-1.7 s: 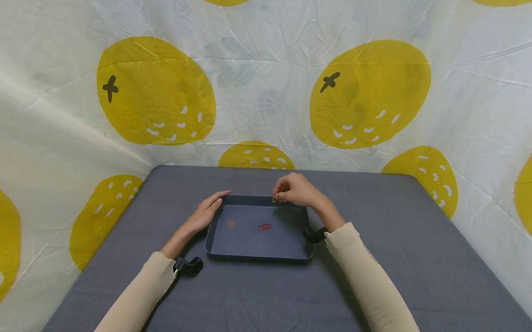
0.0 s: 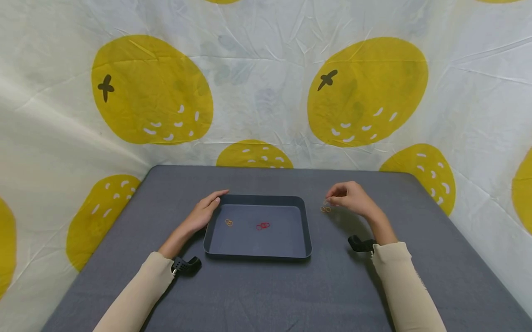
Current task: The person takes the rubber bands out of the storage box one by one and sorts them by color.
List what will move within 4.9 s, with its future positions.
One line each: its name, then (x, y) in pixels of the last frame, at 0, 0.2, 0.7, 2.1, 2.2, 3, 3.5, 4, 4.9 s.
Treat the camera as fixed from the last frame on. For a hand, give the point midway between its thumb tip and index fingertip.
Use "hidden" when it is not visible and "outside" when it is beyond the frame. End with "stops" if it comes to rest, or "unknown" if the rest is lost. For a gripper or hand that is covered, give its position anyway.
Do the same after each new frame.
yellow rubber band: (327, 202) (329, 203) (335, 209) stops

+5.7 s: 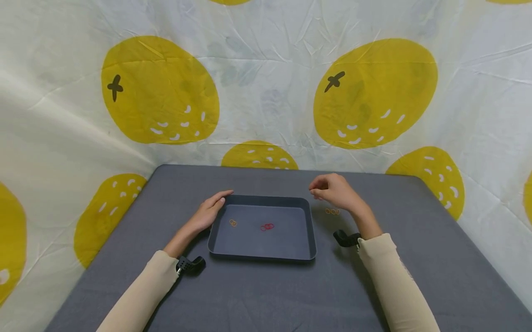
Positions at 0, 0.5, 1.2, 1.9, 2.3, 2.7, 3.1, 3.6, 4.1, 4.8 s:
right hand: (316, 192) (297, 190) (265, 199) (243, 213) (240, 219) stops

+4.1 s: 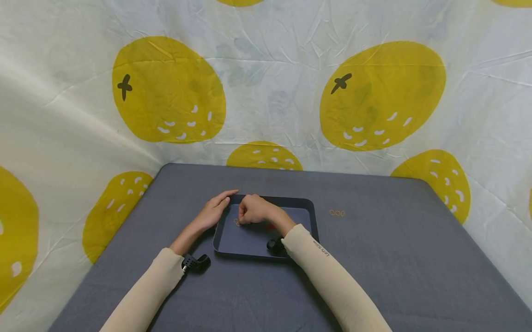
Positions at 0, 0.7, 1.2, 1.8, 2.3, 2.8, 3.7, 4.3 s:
yellow rubber band: (239, 223) (242, 223) (249, 220) (267, 207) (291, 203) (309, 206) (329, 210) (340, 211)
right hand: (246, 223) (247, 221) (253, 217) (272, 205) (296, 202) (314, 203) (337, 209) (348, 209)

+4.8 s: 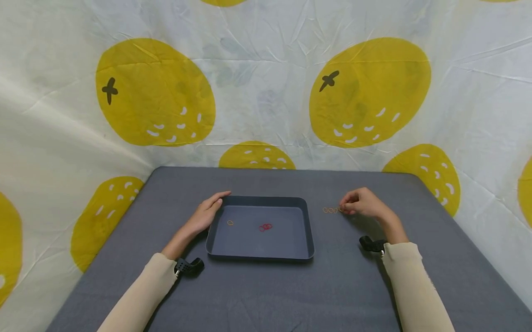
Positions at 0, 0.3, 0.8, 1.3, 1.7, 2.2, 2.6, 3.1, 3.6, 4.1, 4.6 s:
right hand: (349, 208) (348, 210) (348, 210) (347, 209) (348, 209) (348, 208) (349, 208) (348, 204) (343, 200) (334, 198) (312, 194)

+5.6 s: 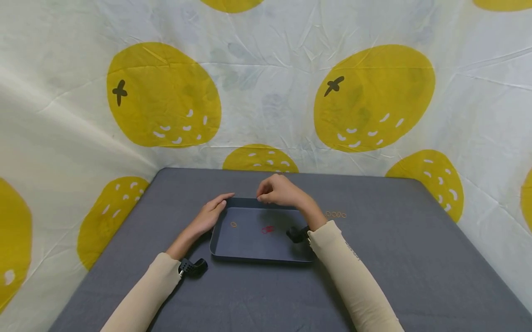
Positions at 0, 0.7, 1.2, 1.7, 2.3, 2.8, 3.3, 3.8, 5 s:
yellow rubber band: (234, 224) (234, 224) (234, 224) (233, 224) (234, 224) (236, 223) (241, 219) (262, 206) (316, 202)
right hand: (262, 200) (239, 214) (238, 221) (238, 223) (239, 223) (241, 220) (246, 216) (266, 205) (321, 201)

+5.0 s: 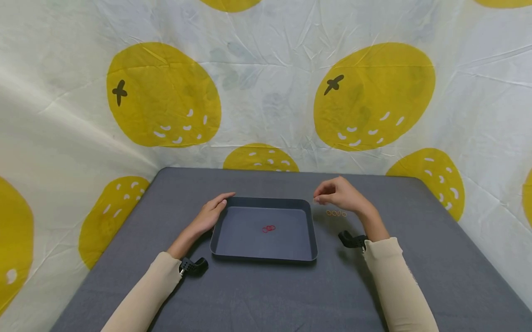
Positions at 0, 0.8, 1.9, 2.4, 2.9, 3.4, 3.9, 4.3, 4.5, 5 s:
yellow rubber band: (316, 201) (322, 211) (322, 211) (323, 212) (323, 212) (323, 212) (323, 212) (323, 212) (323, 212) hidden
right hand: (321, 200) (329, 208) (329, 210) (329, 208) (328, 200) (322, 198) (318, 198) (310, 199) (300, 198) (282, 199)

